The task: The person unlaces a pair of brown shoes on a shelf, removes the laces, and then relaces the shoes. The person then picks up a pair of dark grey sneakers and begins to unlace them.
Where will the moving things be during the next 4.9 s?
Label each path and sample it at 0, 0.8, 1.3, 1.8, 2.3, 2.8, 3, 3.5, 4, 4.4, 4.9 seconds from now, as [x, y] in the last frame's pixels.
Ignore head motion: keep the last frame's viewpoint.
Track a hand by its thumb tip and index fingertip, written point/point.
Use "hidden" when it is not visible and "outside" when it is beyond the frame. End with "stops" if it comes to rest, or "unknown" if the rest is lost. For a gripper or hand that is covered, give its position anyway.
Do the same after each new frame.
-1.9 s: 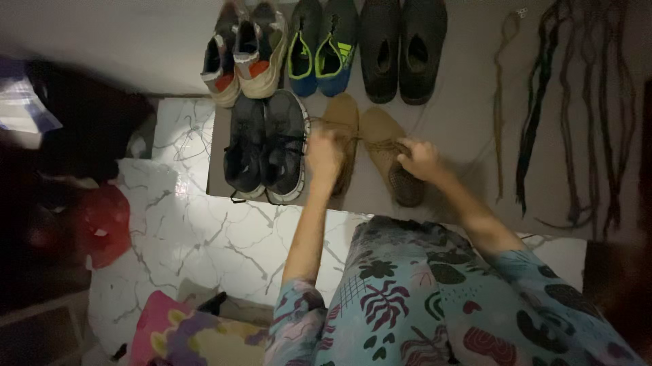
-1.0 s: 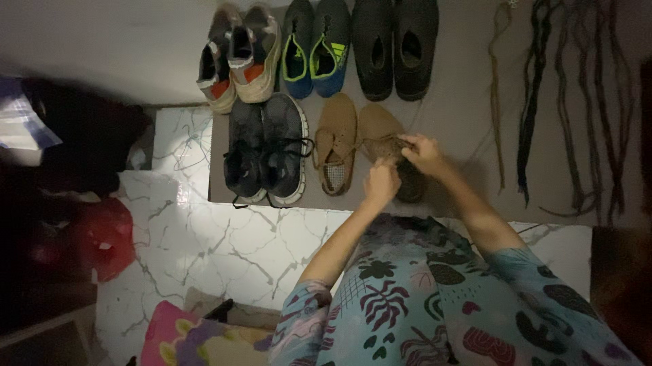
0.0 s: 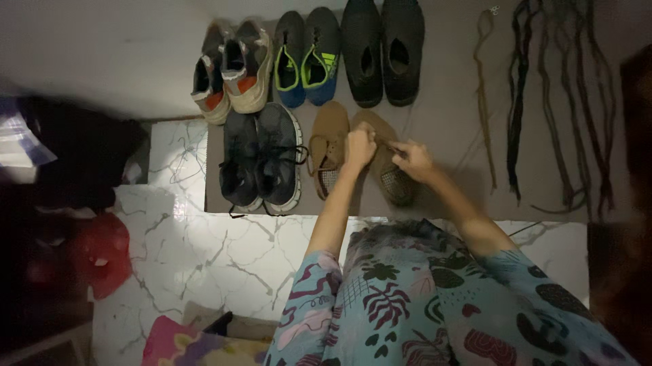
brown shoelace: [381, 145] [388, 149] [383, 147] [375, 146] [384, 148] [360, 139] [377, 147] [378, 145] [383, 143] [358, 138] [371, 145]
left hand: [371, 139]/[370, 132] [383, 137]/[381, 137] [373, 133]/[375, 129] [357, 136]/[355, 122] [377, 135]/[379, 131] [324, 123]/[322, 115] [368, 136]/[376, 125] [368, 127]/[374, 119] [378, 119]/[382, 111] [324, 102]/[322, 99] [361, 142]/[363, 137]

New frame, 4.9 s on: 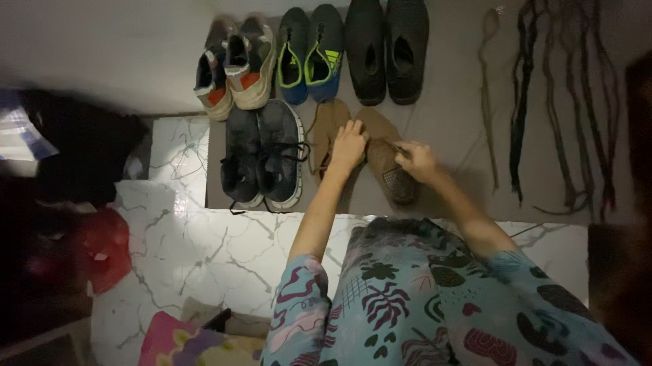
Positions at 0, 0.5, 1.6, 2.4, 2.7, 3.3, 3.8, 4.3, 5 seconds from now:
brown shoelace: [373, 144] [376, 145] [380, 155] [376, 150] [377, 148] [380, 140] [378, 142] [371, 142] [362, 135]
left hand: [363, 142]/[365, 136] [364, 147]/[368, 138] [403, 176]/[391, 176] [373, 142]/[367, 145] [369, 132]/[368, 143] [374, 128]/[375, 134] [375, 142]/[371, 138] [352, 129]/[356, 129] [327, 112]/[334, 116]

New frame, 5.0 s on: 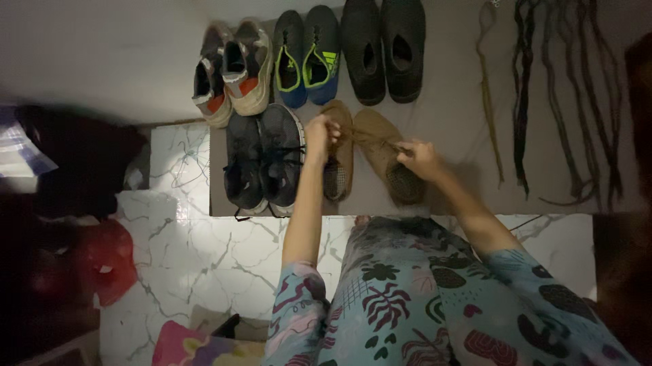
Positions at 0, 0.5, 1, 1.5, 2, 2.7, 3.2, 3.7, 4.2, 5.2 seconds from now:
brown shoelace: [361, 139] [355, 136] [356, 134] [361, 145] [378, 144] [379, 143] [381, 145] [368, 145] [349, 139] [342, 137]
left hand: [325, 118]/[332, 122] [321, 110]/[321, 120] [319, 114]/[312, 115] [351, 133]/[344, 128] [368, 144]/[366, 139] [373, 136]/[373, 131] [375, 136]/[378, 132] [345, 123]/[345, 121] [303, 123]/[300, 121] [379, 127]/[380, 125]

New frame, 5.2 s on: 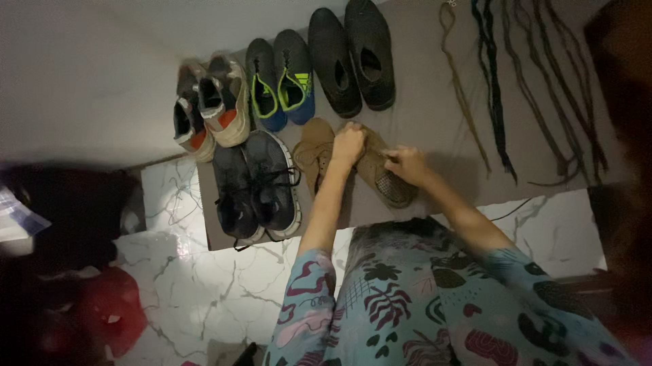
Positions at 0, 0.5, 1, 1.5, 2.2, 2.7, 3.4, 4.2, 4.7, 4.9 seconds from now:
brown shoelace: [326, 149] [334, 140] [321, 142] [324, 144] [324, 145] [328, 148] [309, 142] [331, 137] [302, 128] [297, 132]
left hand: [360, 135]/[361, 133] [303, 130]/[304, 128] [364, 138]/[370, 130] [365, 138]/[364, 135] [355, 119]/[354, 118] [290, 133]/[285, 130] [348, 148]/[344, 142] [325, 120]/[320, 119] [266, 109]/[263, 108] [238, 109]/[237, 111]
right hand: [385, 165]/[382, 152] [386, 164]/[382, 151] [385, 163]/[382, 149] [386, 165]/[382, 151] [387, 163]/[383, 149] [392, 157]/[391, 145] [380, 165]/[380, 148] [369, 174]/[373, 151] stops

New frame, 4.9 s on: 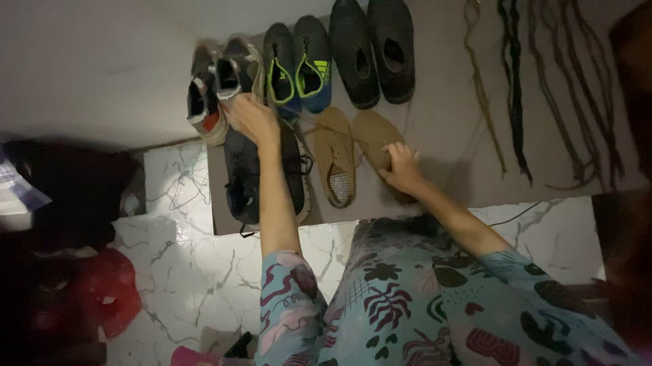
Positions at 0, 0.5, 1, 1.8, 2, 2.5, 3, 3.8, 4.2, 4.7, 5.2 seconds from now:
left hand: [254, 98]/[252, 99] [344, 134]/[352, 124] [360, 135]/[362, 132] [256, 89]/[251, 86] [253, 103]/[246, 98] [359, 139]/[361, 132] [358, 125]/[359, 119] [339, 112]/[338, 105] [345, 127]/[351, 114] [367, 140]/[373, 133] [376, 119]/[380, 111]

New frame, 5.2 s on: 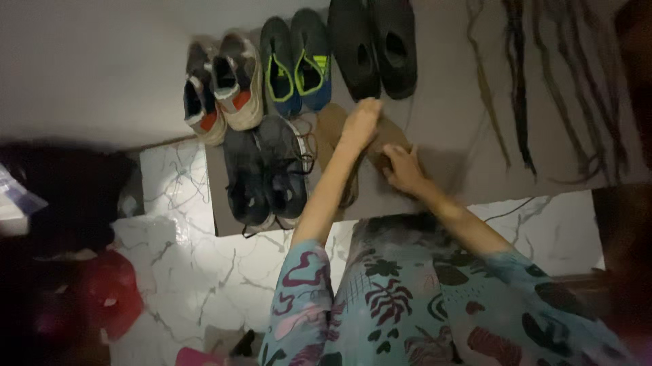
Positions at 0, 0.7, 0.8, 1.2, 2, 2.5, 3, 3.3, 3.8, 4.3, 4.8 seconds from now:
brown suede shoe: [388, 153] [391, 155] [392, 156] [390, 157] [415, 154] stops
brown shoelace: [311, 125] [291, 130] [290, 130] [305, 143] [301, 156] [355, 94] [406, 104] [427, 116] [424, 124] [439, 125] [455, 145]
left hand: [374, 119]/[377, 111] [233, 129]/[233, 122] [232, 131]/[231, 124] [281, 133]/[280, 127] [258, 135]/[261, 119] [217, 129]/[215, 123] [323, 135]/[316, 134] [349, 142]/[350, 120] [342, 139]/[337, 137] [338, 127]/[337, 126] [349, 137]/[350, 136]
right hand: [385, 169]/[381, 152] [412, 177]/[422, 159] [413, 175]/[420, 159] [405, 173]/[412, 159] [322, 166]/[312, 150] [409, 57]/[405, 56] [466, 53]/[464, 43] [495, 82]/[488, 71] [513, 99]/[509, 84] [544, 120]/[546, 107] [570, 136]/[566, 129]

